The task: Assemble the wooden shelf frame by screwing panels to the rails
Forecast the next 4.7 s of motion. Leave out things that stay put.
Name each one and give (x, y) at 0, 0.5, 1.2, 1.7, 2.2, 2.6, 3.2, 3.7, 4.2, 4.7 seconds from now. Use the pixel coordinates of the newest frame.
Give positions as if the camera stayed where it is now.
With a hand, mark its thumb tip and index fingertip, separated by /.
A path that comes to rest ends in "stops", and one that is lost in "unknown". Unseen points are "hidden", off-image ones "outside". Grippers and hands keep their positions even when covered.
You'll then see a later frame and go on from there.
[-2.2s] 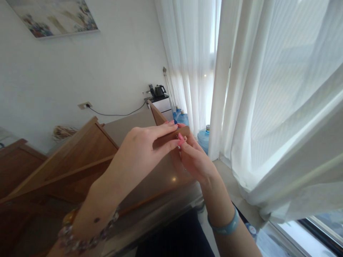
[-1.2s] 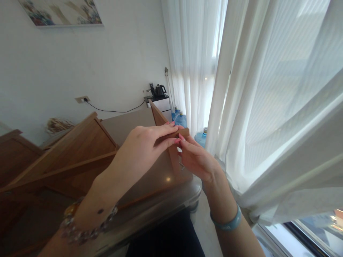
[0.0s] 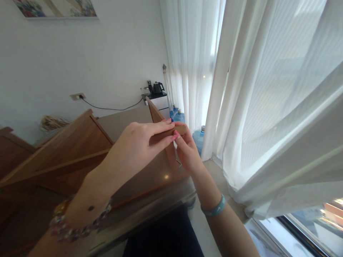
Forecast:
metal hex key: (179, 163) (179, 163) (180, 150) (202, 138) (188, 140) (184, 140) (185, 139) (187, 136) (178, 156) (178, 157)
right hand: (176, 133)/(173, 125) (187, 133)/(181, 127) (180, 157)/(181, 157) (207, 138)/(201, 139) (195, 143)/(188, 135) (191, 141)/(184, 139) (195, 140)/(188, 143) (200, 135)/(192, 134) (185, 152)/(178, 136) (185, 150)/(176, 137)

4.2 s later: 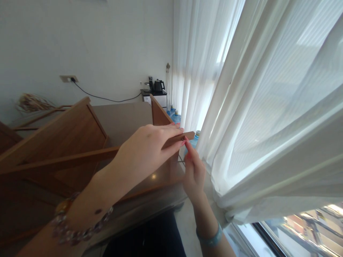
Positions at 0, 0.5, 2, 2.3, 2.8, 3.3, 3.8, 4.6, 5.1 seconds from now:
metal hex key: (182, 161) (182, 163) (204, 153) (192, 148) (184, 148) (186, 149) (184, 147) (183, 153) (185, 151)
left hand: (183, 143)/(190, 132) (182, 142)/(187, 131) (181, 141)/(181, 131) (181, 140)/(181, 132) (181, 140)/(181, 135) (181, 139)/(177, 136) stops
right hand: (189, 158)/(185, 141) (189, 156)/(182, 142) (211, 154)/(211, 137) (199, 150)/(193, 132) (191, 149)/(186, 140) (186, 155)/(206, 160) (190, 147)/(197, 163) (189, 138)/(187, 163) (187, 155)/(197, 159)

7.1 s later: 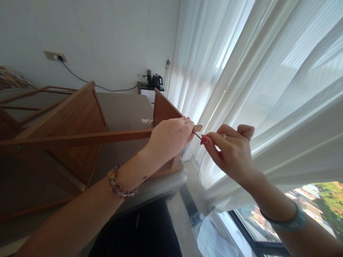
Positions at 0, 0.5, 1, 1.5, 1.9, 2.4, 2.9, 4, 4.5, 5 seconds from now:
right hand: (204, 136)/(210, 148) (206, 139)/(199, 153) (208, 147)/(196, 142) (204, 149)/(202, 140) (209, 131)/(202, 135) (205, 144)/(196, 137) (212, 150)/(195, 145) (200, 142)/(210, 152) (208, 137)/(195, 144) (207, 151)/(201, 150)

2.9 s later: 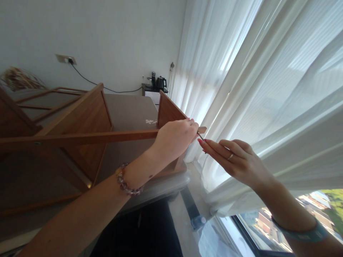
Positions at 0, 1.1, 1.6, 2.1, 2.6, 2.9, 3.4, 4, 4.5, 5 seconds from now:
right hand: (216, 151)/(199, 147) (205, 144)/(214, 153) (212, 138)/(199, 146) (211, 152)/(205, 151) (206, 140)/(202, 131) (206, 150)/(197, 136) (209, 138)/(206, 148) (211, 141)/(208, 137) (209, 137)/(195, 152) (218, 147)/(203, 141)

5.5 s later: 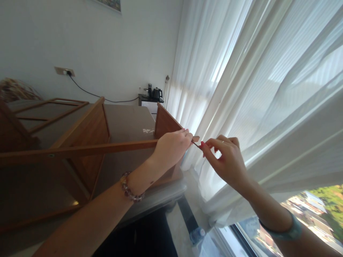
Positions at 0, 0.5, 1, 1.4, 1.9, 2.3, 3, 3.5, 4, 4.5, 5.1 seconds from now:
right hand: (202, 144)/(206, 155) (203, 152)/(209, 152) (198, 152)/(193, 165) (198, 152)/(193, 162) (198, 151)/(202, 168) (199, 148)/(200, 169) (196, 148)/(197, 172) (198, 149)/(198, 166) (194, 145)/(185, 163) (197, 151)/(197, 171) (197, 149)/(192, 166)

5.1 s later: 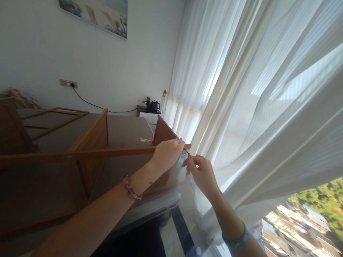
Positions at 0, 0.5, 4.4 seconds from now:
metal hex key: (188, 153) (196, 153) hidden
right hand: (189, 154)/(185, 170) (198, 159)/(189, 170) unknown

